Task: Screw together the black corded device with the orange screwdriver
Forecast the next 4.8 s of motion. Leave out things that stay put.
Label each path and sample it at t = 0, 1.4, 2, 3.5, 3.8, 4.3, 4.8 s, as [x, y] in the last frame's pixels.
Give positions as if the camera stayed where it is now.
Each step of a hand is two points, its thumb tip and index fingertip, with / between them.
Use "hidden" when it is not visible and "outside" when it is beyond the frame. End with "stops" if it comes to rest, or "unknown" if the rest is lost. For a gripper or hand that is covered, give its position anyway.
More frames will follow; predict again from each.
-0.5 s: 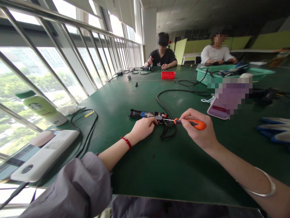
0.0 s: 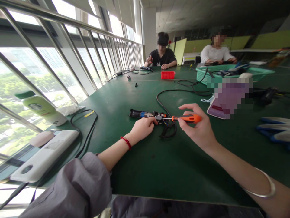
right hand: [179, 120]/[180, 111] [178, 119]/[178, 113] [180, 119]/[183, 106] [181, 117]/[185, 102] [178, 119]/[179, 113] [180, 119]/[182, 105] [179, 118]/[184, 101]

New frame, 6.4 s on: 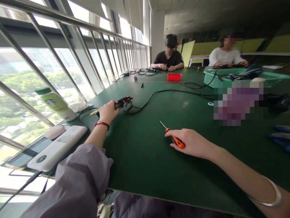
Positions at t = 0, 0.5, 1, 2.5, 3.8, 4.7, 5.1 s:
black corded device: [115, 107] [118, 107] [124, 103] [161, 120] [162, 120] [152, 116] [152, 116]
orange screwdriver: [173, 136] [173, 136] [173, 135] [170, 142] [203, 118] [189, 123] [189, 124]
left hand: [120, 108]/[116, 105] [121, 109]/[120, 104] [128, 105]/[127, 101] [139, 113]/[141, 115] [143, 110]/[145, 110] [157, 117]/[158, 116] [158, 117]/[160, 117]
right hand: [172, 145]/[166, 138] [172, 145]/[166, 138] [172, 146]/[166, 138] [167, 157]/[163, 143] [197, 110]/[193, 123] [188, 116]/[180, 127] [186, 117]/[179, 127]

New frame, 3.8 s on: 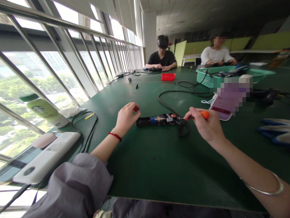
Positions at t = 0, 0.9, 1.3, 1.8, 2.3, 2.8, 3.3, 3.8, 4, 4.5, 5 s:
black corded device: [157, 121] [146, 117] stops
orange screwdriver: [195, 116] [182, 122] [182, 123] [181, 124] [181, 125] [180, 125] [180, 125] [179, 126] [181, 123] [182, 119] [180, 120]
left hand: [137, 112]/[139, 111] [151, 118]/[152, 117] [152, 118]/[154, 118] [152, 119]/[153, 119] [154, 119]/[159, 115] [157, 120]/[162, 115] [159, 121]/[162, 117] [160, 123]/[163, 119] [156, 120]/[156, 113] [154, 124]/[151, 114] [156, 124]/[150, 117]
right hand: [189, 109]/[186, 122] [181, 116]/[173, 126] [179, 117]/[173, 127] [177, 119]/[172, 129] [176, 121]/[172, 129] [175, 122]/[171, 130] [174, 123]/[171, 130] [174, 123]/[170, 129] [177, 121]/[174, 123] [183, 118]/[184, 117] [181, 119]/[181, 120]

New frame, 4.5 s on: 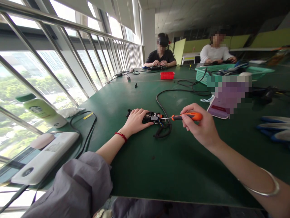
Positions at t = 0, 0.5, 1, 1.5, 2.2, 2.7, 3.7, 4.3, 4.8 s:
right hand: [182, 116]/[183, 116] [180, 118]/[180, 118] [184, 115]/[185, 117] [184, 113]/[183, 119] [183, 117]/[187, 104] [181, 115]/[183, 110] [183, 117]/[186, 105] [183, 114]/[185, 108] [183, 114]/[182, 111]

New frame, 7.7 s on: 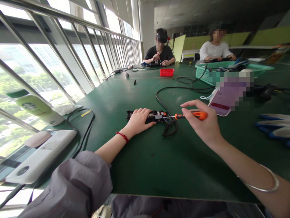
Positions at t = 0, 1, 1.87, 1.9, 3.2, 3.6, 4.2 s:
right hand: [182, 111]/[183, 108] [180, 113]/[185, 100] [181, 113]/[184, 105] [181, 114]/[184, 102] [182, 111]/[183, 107] stops

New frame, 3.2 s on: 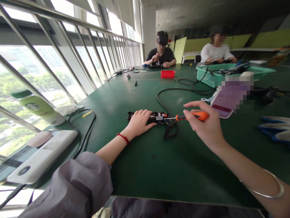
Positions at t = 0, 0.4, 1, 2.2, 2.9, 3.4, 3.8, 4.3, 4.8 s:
black corded device: [148, 117] [148, 117] [147, 116] [148, 116] [147, 116] [147, 116] [136, 114] [101, 110] [103, 110]
orange screwdriver: [186, 117] [184, 115] [186, 117] [185, 116] [184, 114] [185, 115] [170, 127] [166, 131] [166, 132]
left hand: [156, 123]/[153, 115] [156, 123]/[152, 114] [155, 121]/[153, 113] [155, 120]/[153, 113] [155, 120]/[153, 114] [153, 120]/[153, 113] [142, 116]/[140, 111] [109, 108]/[104, 106] [109, 110]/[107, 104]
right hand: [184, 113]/[185, 109] [183, 114]/[185, 106] [184, 112]/[184, 108] [185, 114]/[187, 105] [184, 116]/[186, 104] [183, 117]/[189, 100] [167, 134]/[163, 128] [165, 141]/[161, 135] [165, 141]/[160, 136]

